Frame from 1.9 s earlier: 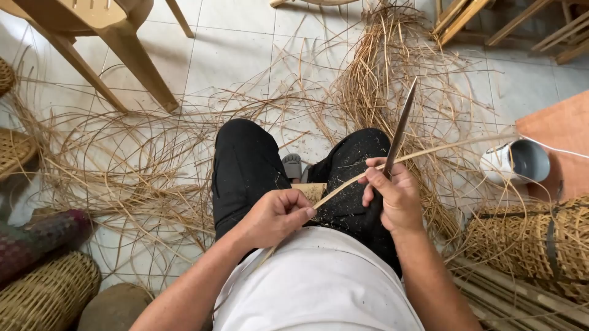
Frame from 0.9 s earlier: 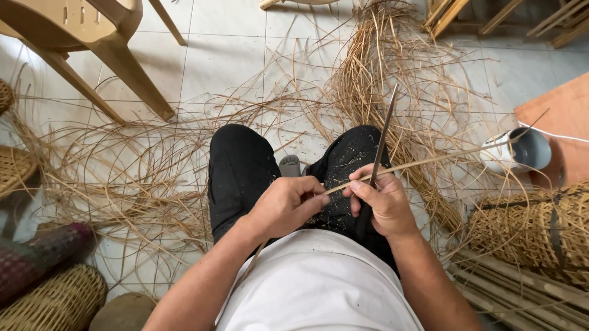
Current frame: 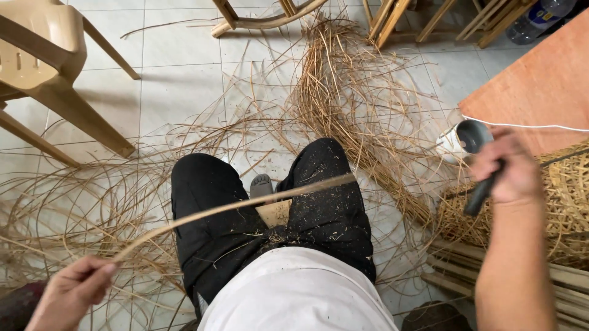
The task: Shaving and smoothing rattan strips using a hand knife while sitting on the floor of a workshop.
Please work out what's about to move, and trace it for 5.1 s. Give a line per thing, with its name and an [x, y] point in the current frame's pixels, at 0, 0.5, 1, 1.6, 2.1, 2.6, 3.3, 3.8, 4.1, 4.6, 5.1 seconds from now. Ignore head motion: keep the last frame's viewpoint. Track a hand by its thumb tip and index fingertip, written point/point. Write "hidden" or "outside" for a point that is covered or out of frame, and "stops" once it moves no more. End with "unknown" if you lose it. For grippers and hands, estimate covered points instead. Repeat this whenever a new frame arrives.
black-handled knife: [488, 179] [319, 210] [390, 145] [308, 185] [395, 136] [417, 123] [308, 190] [440, 125] [443, 145] [453, 158] [395, 147]
long pale rattan strip: [221, 210] [306, 199] [305, 165] [291, 201] [307, 184] [311, 182] [302, 192] [300, 184] [294, 175] [322, 176] [323, 191]
left hand: [109, 273]/[117, 276] [293, 217]/[295, 214] [236, 236]/[242, 240] [256, 240]/[262, 249] [221, 266]/[226, 275] [271, 232]/[276, 230] [272, 219]/[281, 225] [214, 259]/[223, 263] [213, 256]/[219, 253] [262, 212]/[263, 206] [275, 200]/[271, 201]
right hand: [500, 140]/[498, 135] [319, 216]/[302, 186] [390, 143]/[374, 138] [318, 197]/[300, 181] [400, 127]/[383, 137] [420, 122]/[410, 140] [320, 208]/[305, 184] [440, 122]/[434, 120] [459, 135]/[446, 134] [477, 141]/[462, 135] [380, 161]/[379, 158]

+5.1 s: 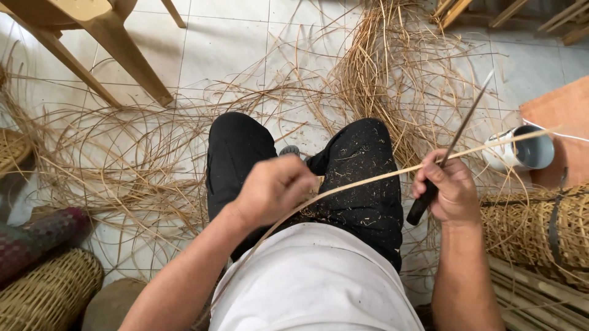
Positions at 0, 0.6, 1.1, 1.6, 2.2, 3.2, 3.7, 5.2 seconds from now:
black-handled knife: [449, 152] [473, 161] [491, 167] [353, 174] [323, 197] [453, 169] [388, 167] [378, 191]
long pale rattan strip: [359, 183] [373, 206] [347, 161] [336, 175] [333, 178] [316, 193] [319, 160] [346, 203]
left hand: [314, 183]/[310, 183] [325, 227]/[330, 227] [258, 217]/[260, 223] [317, 197]/[320, 200] [316, 194]/[320, 205] [250, 240]/[255, 251] [246, 226]/[247, 241] [334, 211]/[334, 189]
right hand: [428, 164]/[428, 160] [448, 177]/[449, 160] [507, 138]/[514, 139] [354, 185]/[339, 160] [331, 215]/[312, 183] [463, 141]/[454, 115] [379, 185]/[377, 178] [382, 212]/[383, 217]

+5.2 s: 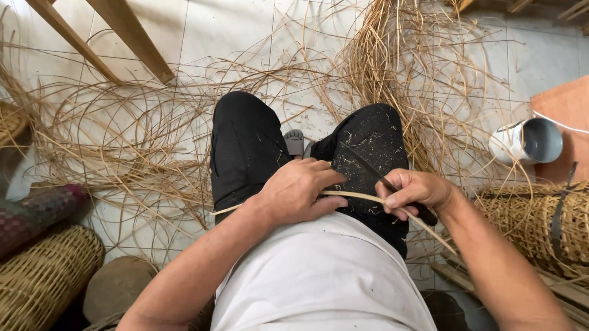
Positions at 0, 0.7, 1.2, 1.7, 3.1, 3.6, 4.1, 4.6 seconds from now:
black-handled knife: [387, 184] [384, 192] [377, 194] [388, 150] [492, 186] [422, 180] [335, 173] [420, 137]
long pale rattan strip: [354, 195] [352, 202] [363, 209] [351, 154] [335, 181] [337, 142] [337, 147] [314, 165]
left hand: [343, 203]/[343, 180] [330, 186]/[325, 185] [354, 204]/[343, 202] [364, 228]/[360, 197] [243, 215]/[248, 218] [312, 163]/[319, 163] [321, 166]/[323, 170] [290, 190]/[291, 197]
right hand: [390, 205]/[391, 211] [389, 214]/[387, 220] [382, 216]/[382, 222] [385, 177]/[382, 184] [451, 171]/[448, 179] [408, 199]/[354, 157] [341, 184]/[319, 150] [422, 132]/[405, 97]

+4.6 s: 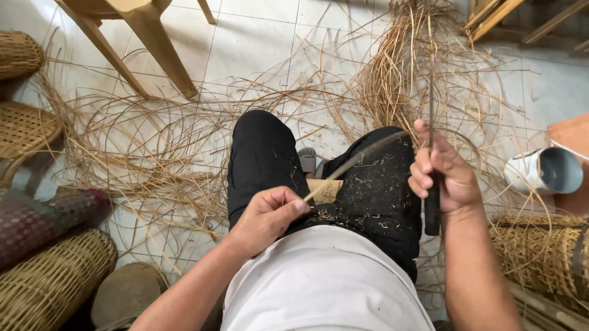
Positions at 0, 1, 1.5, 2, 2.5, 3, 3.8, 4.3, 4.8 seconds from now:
black-handled knife: [432, 161] [378, 222] [424, 189] [405, 201] [456, 163] [435, 160] [351, 97] [350, 100] [346, 89]
long pale rattan strip: [327, 182] [324, 180] [327, 196] [320, 203] [279, 200] [303, 193] [205, 167] [224, 210] [162, 188]
long pale rattan strip: hidden hidden hidden hidden hidden hidden hidden [319, 74] [313, 89]
left hand: [302, 206]/[302, 212] [311, 195]/[311, 199] [296, 223]/[297, 229] [297, 225]/[296, 233] [246, 232]/[249, 237] [290, 202]/[290, 205] [184, 244]/[189, 227] [283, 125]/[280, 131] [197, 233]/[194, 211]
right hand: [433, 156]/[417, 122] [361, 195]/[337, 160] [424, 163]/[408, 136] [397, 180]/[382, 146] [460, 172]/[439, 142] [429, 171]/[411, 155] [339, 103]/[334, 92] [338, 100]/[341, 100] [335, 101]/[338, 110]

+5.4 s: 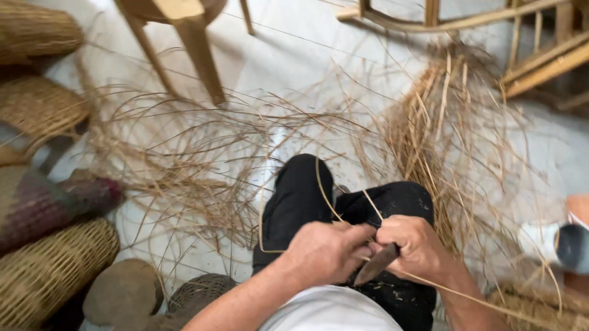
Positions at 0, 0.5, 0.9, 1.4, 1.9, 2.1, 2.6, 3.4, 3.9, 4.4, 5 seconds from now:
black-handled knife: [379, 262] [366, 245] [356, 243] [440, 236] [382, 253] [374, 254] [541, 292] [418, 283] outside outside [479, 286]
long pale rattan strip: [327, 202] [341, 198] [359, 205] [190, 171] hidden hidden hidden hidden hidden hidden hidden
long pale rattan strip: [433, 284] [397, 217] [425, 255] [233, 217] [259, 202] [354, 237] [392, 258] [445, 280] [383, 263] [404, 287] [421, 275]
left hand: [367, 252]/[364, 245] [358, 254]/[347, 244] [343, 255]/[346, 251] [187, 187]/[201, 185] [242, 188]/[256, 194] [339, 252]/[340, 257] [358, 274]/[356, 299] [409, 289]/[414, 298] [359, 275]/[361, 273] [385, 296]/[381, 302] [400, 281]/[403, 286]
right hand: [372, 252]/[395, 252] [373, 252]/[364, 249] [352, 250]/[348, 234] [405, 248]/[403, 208] [391, 271]/[376, 238] [380, 275]/[372, 231] [545, 299]/[540, 256] [421, 310]/[414, 261] outside [509, 304]/[506, 272] [476, 301]/[464, 259]

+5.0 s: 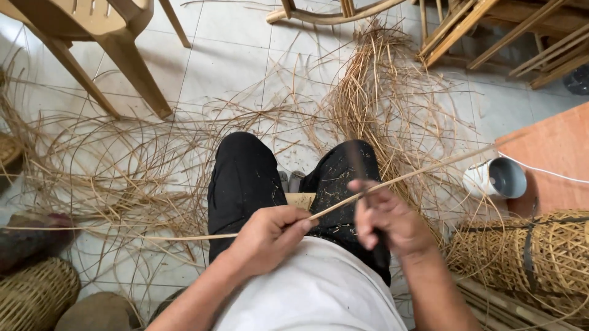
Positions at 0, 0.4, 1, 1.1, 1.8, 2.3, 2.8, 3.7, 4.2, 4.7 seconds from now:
black-handled knife: [368, 202] [333, 218] [480, 185] [513, 171] [316, 210] [450, 191] [347, 204] [464, 152] [390, 190] [382, 206]
long pale rattan strip: [322, 213] [328, 209] [260, 223] [243, 218] [329, 198] [274, 225] [319, 204] [279, 201] [321, 191] [310, 216]
left hand: [307, 227]/[312, 230] [312, 221]/[313, 222] [240, 241]/[243, 242] [231, 233]/[234, 234] [308, 211]/[311, 221] [245, 252]/[250, 251] [304, 214]/[309, 212] [261, 221]/[260, 227] [294, 204]/[294, 210] [291, 229]/[292, 241]
right hand: [369, 216]/[351, 184] [340, 237]/[323, 211] [507, 145]/[514, 129] [530, 166]/[526, 141] [325, 227]/[309, 192] [463, 162]/[459, 135] [349, 210]/[335, 186] [463, 159]/[444, 133] [393, 165]/[379, 148] [377, 183]/[362, 159]

